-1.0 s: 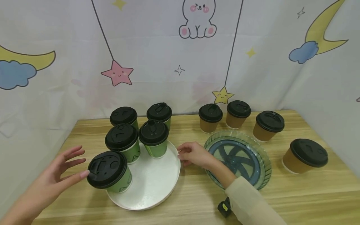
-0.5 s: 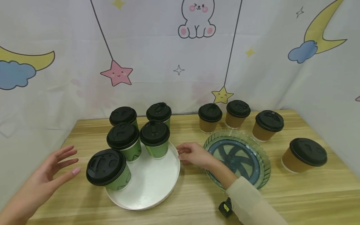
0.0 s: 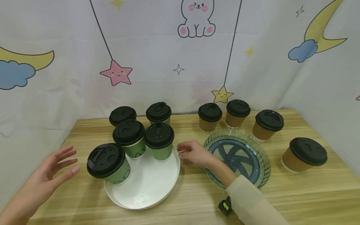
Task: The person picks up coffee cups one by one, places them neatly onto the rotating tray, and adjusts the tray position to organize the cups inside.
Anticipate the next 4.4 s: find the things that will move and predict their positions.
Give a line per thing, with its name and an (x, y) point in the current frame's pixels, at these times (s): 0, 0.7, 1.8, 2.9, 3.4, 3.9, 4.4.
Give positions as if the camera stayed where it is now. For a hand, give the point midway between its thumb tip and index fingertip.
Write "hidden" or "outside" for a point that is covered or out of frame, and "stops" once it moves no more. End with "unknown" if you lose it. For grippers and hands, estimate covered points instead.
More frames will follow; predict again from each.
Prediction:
green coffee cup with black lid: (109, 164) (111, 159) (116, 150) (131, 138) stops
green coffee cup with black lid: (130, 139) (136, 136) (145, 135) (160, 140) stops
green coffee cup with black lid: (160, 141) (163, 145) (166, 153) (162, 168) stops
left hand: (77, 155) (77, 157) (75, 158) (76, 158) (78, 151) (95, 125) (110, 116)

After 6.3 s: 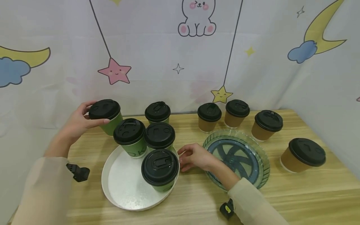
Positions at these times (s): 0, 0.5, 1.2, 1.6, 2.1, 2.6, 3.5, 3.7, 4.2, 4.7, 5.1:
green coffee cup with black lid: (131, 137) (131, 137) (131, 137) (131, 137) (131, 137) (131, 137) (134, 136) (138, 136) (144, 135) (153, 137) (158, 139)
green coffee cup with black lid: (160, 141) (160, 141) (160, 141) (160, 141) (160, 141) (160, 141) (163, 143) (165, 147) (166, 151) (165, 160) (163, 167)
green coffee cup with black lid: (160, 170) (160, 170) (160, 170) (160, 170) (160, 170) (160, 170) (158, 174) (153, 178) (147, 182) (134, 186) (126, 187)
green coffee cup with black lid: (107, 116) (89, 131) (96, 157) (102, 160) (107, 163) (107, 162) (108, 159) (111, 155) (114, 150) (122, 142) (127, 139)
left hand: (101, 110) (81, 123) (89, 154) (96, 157) (102, 159) (98, 156) (75, 148) (74, 149) (75, 148) (79, 141) (81, 137)

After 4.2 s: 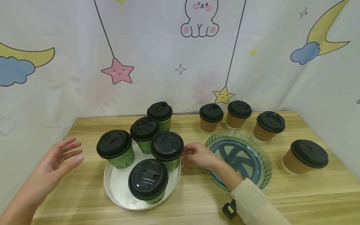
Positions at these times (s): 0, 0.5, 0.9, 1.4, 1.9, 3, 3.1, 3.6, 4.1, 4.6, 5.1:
green coffee cup with black lid: (146, 135) (155, 137) (160, 139) stops
green coffee cup with black lid: (168, 151) (167, 160) (165, 167) stops
green coffee cup with black lid: (149, 181) (136, 186) (128, 186) (133, 182) stops
green coffee cup with black lid: (116, 149) (124, 142) (130, 138) (134, 138) stops
left hand: (78, 147) (82, 140) (84, 137) (86, 134) (94, 117) (134, 75) (139, 75) (151, 78) (152, 84) (156, 86) (152, 96)

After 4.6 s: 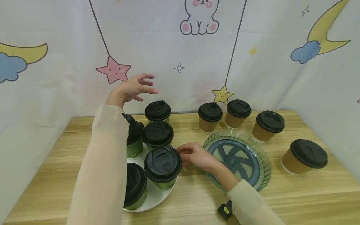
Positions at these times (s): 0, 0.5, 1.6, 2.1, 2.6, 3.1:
green coffee cup with black lid: (158, 114) (158, 114) (158, 114) (159, 115) (157, 108) (145, 93)
left hand: (154, 85) (150, 95) (147, 103) (147, 103) (145, 94) (133, 77)

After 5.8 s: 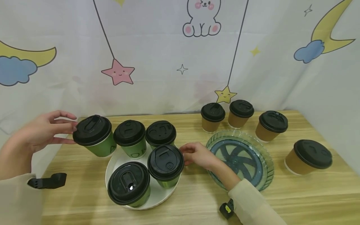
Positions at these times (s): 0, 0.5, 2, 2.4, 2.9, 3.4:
green coffee cup with black lid: (96, 136) (94, 149) (109, 162) stops
left hand: (78, 123) (74, 135) (91, 148) stops

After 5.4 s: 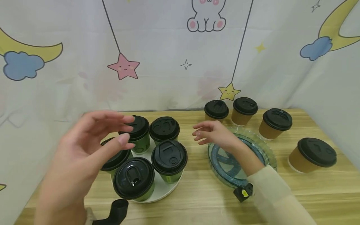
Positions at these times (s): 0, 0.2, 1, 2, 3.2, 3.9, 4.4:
right hand: (192, 130) (194, 129) (211, 126) (238, 127) (238, 119) (221, 104) (219, 103)

